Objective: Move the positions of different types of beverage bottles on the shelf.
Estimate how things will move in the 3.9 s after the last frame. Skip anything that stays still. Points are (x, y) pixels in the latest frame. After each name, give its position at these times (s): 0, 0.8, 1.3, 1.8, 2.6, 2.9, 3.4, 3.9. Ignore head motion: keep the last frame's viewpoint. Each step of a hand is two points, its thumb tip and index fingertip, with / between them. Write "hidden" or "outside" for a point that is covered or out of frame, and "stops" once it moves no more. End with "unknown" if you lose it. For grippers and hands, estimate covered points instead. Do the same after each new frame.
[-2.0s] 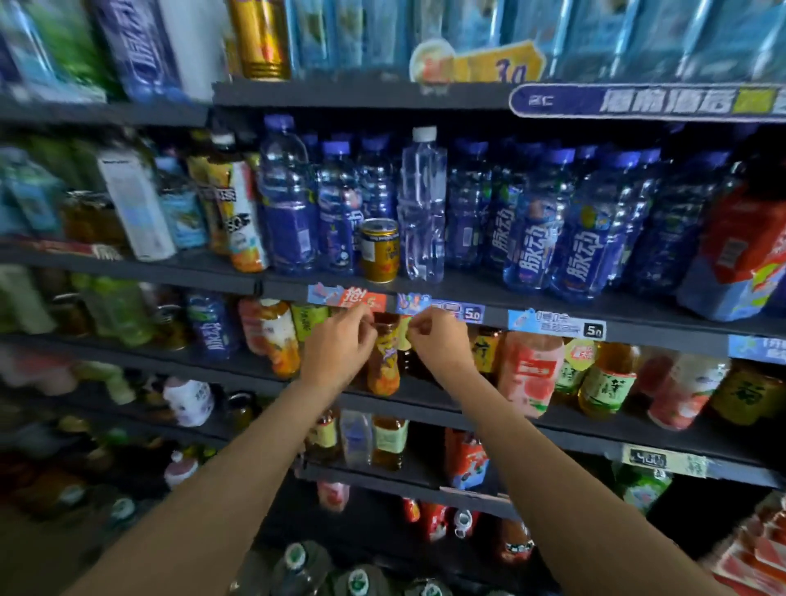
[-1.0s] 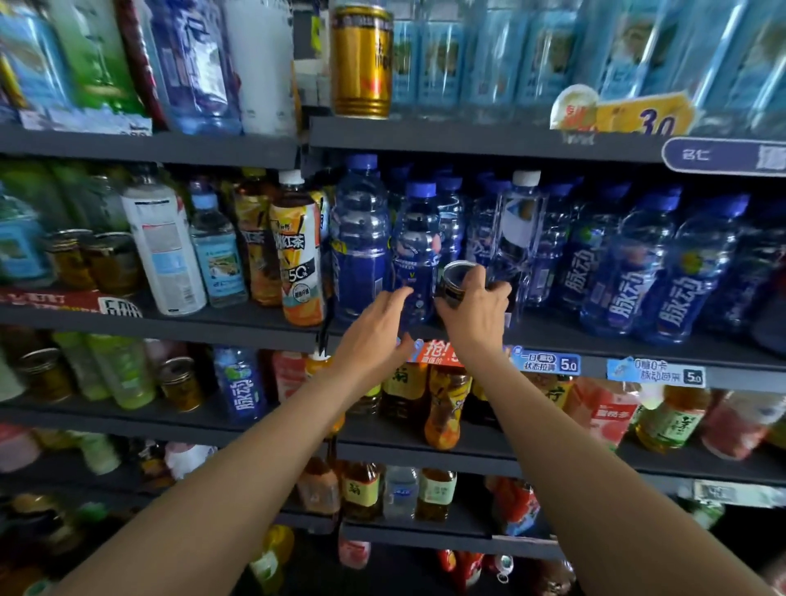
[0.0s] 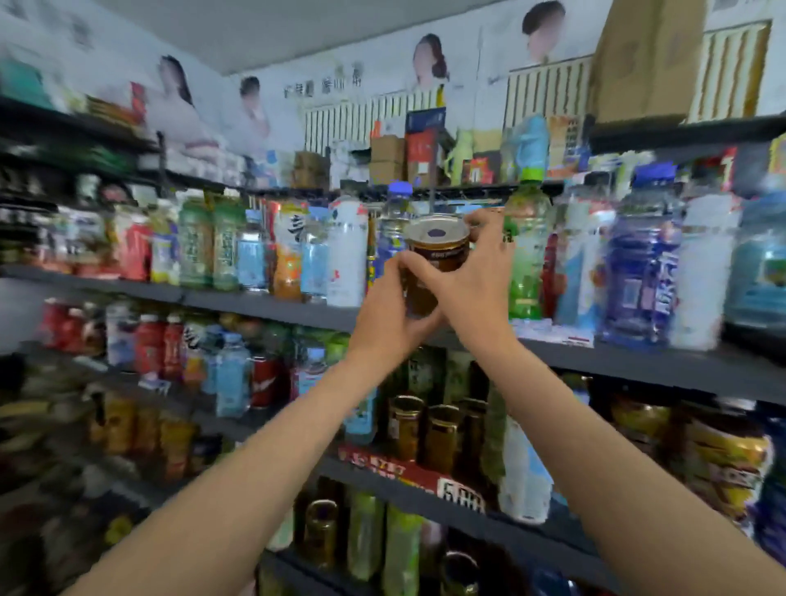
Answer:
gold drink can: (435, 258) (422, 202) (429, 233) (429, 231) (385, 231) stops
small blue Mizone bottle with lemon label: (394, 234) (394, 234) (394, 234) (394, 234) (385, 243) (408, 172) outside outside
left hand: (458, 303)/(419, 267) (394, 258)/(364, 223) (392, 258)/(361, 222) (393, 257)/(360, 221) (396, 270)/(367, 236) (399, 187)/(398, 176) outside/(756, 227) outside
right hand: (403, 253)/(458, 222) (398, 178)/(432, 154) (413, 208)/(429, 204) (413, 217)/(431, 205) (360, 241)/(405, 217) (383, 184)/(442, 142) (772, 234)/outside outside

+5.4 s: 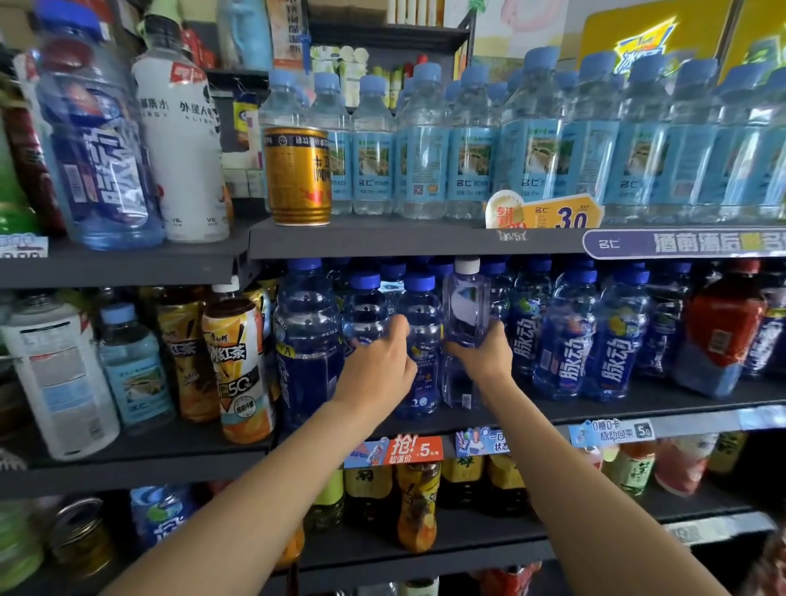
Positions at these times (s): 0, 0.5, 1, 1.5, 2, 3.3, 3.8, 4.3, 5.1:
tall clear bottle with white cap: (465, 332) (452, 310) (66, 118) (70, 132) (85, 19) (264, 154) (242, 145) (192, 131) (109, 134)
white bottle with grapefruit label: (46, 134) (46, 134) (46, 134) (46, 134) (46, 134) (46, 134) (47, 124) (93, 144) outside
blue Mizone bottle with purple-blue label: (96, 129) (96, 129) (96, 129) (96, 129) (80, 138) (193, 137) (160, 135) stops
left hand: (404, 346)/(405, 327) (395, 320)/(403, 303) outside outside (26, 130)/(15, 118) (210, 194)/(201, 172) (43, 129)/outside (118, 167)/(57, 151) outside
right hand: (444, 342)/(477, 325) (382, 320)/(456, 304) outside outside outside (158, 110)/(231, 125) (134, 106)/(198, 119) (56, 91)/(128, 95) outside/(94, 96)

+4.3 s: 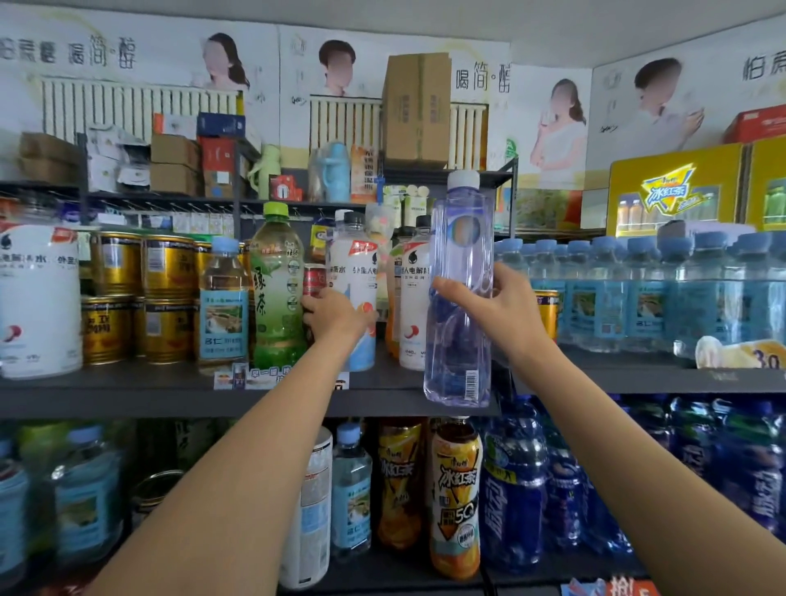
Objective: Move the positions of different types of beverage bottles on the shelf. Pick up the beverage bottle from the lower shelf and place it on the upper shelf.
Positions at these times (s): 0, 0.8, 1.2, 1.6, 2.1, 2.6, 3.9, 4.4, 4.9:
tall clear bottle with white cap: (461, 291) (356, 283) (347, 287) (336, 278) (338, 284) stops
white bottle with grapefruit label: (351, 292) (249, 242) (239, 260) (141, 267) (166, 289) (163, 296) stops
white bottle with black cap: (308, 506) (308, 506) (308, 506) (308, 506) (308, 506) (308, 506) outside outside outside
left hand: (375, 312)/(324, 298) (278, 275)/(244, 258) (269, 287)/(240, 270) (180, 294)/(131, 277) (190, 305)/(147, 299) (210, 421)/(219, 385) outside outside outside
right hand: (433, 281)/(451, 275) (325, 279)/(372, 262) (313, 286)/(373, 270) (289, 259)/(305, 232) (273, 322)/(257, 309) (321, 460)/(312, 463) outside outside outside

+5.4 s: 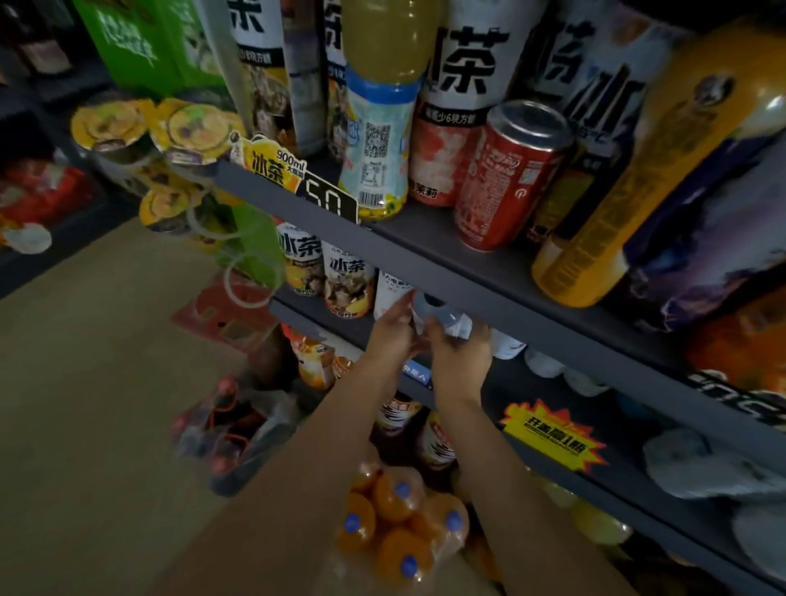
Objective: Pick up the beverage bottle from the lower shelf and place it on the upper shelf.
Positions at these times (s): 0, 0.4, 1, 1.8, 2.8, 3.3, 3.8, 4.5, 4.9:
white bottle with black cap: (440, 315) (435, 310) (463, 344) hidden hidden hidden hidden hidden hidden
left hand: (420, 318)/(428, 294) (422, 328)/(423, 281) (498, 418)/(499, 399) unknown
right hand: (428, 316)/(460, 307) (429, 343)/(446, 302) (504, 444)/(495, 429) unknown

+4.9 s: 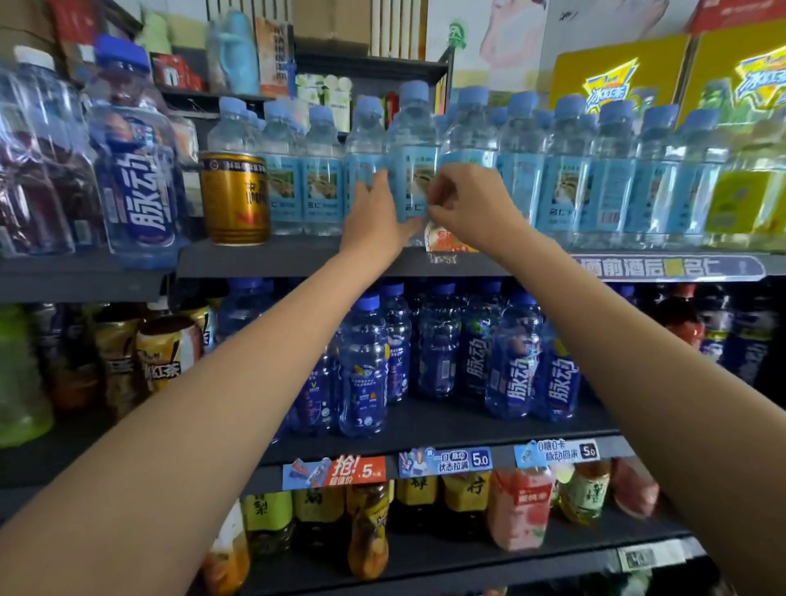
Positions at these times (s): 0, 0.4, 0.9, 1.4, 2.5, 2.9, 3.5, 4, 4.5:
iced tea bottle with yellow cap: (368, 531) (368, 531) (367, 521) (329, 566) (64, 379) (82, 367) stops
large blue Mizone bottle: (243, 322) (243, 322) (243, 322) (243, 322) (243, 322) (243, 322) (243, 322) (247, 357) (228, 372)
left hand: (421, 215)/(387, 167) (332, 332)/(345, 302) (295, 580)/(310, 528) outside/(292, 558) (59, 413)/(71, 379) (73, 398)/(78, 392) (66, 399)/(73, 374) (193, 384)/(204, 356) (212, 423)/(194, 380)
right hand: (438, 201)/(433, 198) (366, 306)/(366, 299) (353, 521)/(389, 506) (294, 585)/(335, 536) (59, 405)/(68, 371) (53, 448)/(69, 407) (145, 395)/(161, 377) (215, 357)/(281, 312) (190, 378)/(263, 308)

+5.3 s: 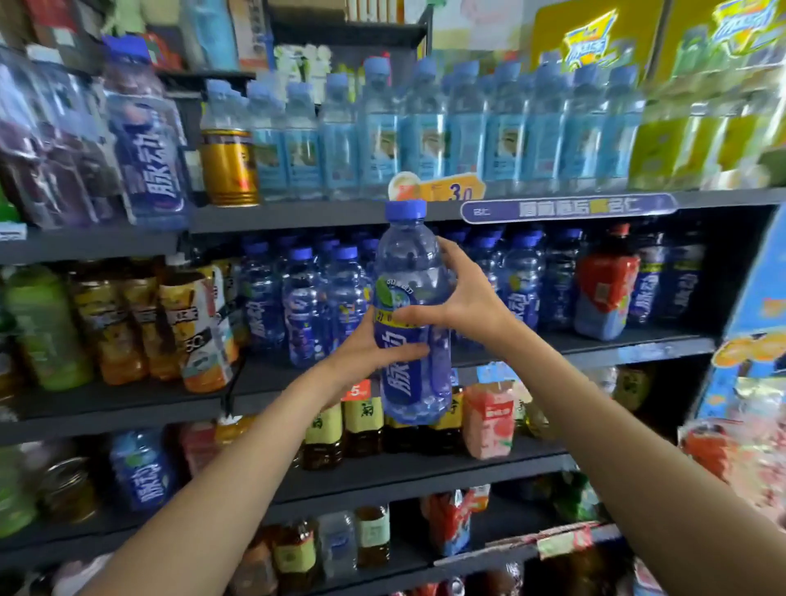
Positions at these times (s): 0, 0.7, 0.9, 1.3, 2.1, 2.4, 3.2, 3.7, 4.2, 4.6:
large blue Mizone bottle: (411, 313) (610, 295) (605, 293) (572, 287) (693, 259) (695, 274) (686, 280) (627, 279) (605, 280) (601, 272)
large red iced tea bottle: (605, 284) (605, 284) (605, 284) (596, 284) (618, 276) (618, 276) (608, 283) (586, 290) (585, 291) (578, 292)
left hand: (432, 354)/(408, 313) (625, 338)/(586, 293) (629, 333)/(590, 297) (592, 315)/(547, 286) (697, 291)/(654, 259) (695, 306)/(653, 269) (626, 279)/(581, 253) (606, 286)/(561, 259) (600, 296)/(556, 251) (597, 306)/(554, 285)
right hand: (392, 312)/(416, 243) (592, 305)/(616, 272) (604, 304)/(608, 271) (586, 276)/(625, 254) (683, 274)/(697, 249) (678, 289)/(697, 267) (676, 289)/(691, 264) (623, 278)/(634, 258) (602, 321)/(616, 300) (607, 317)/(615, 301)

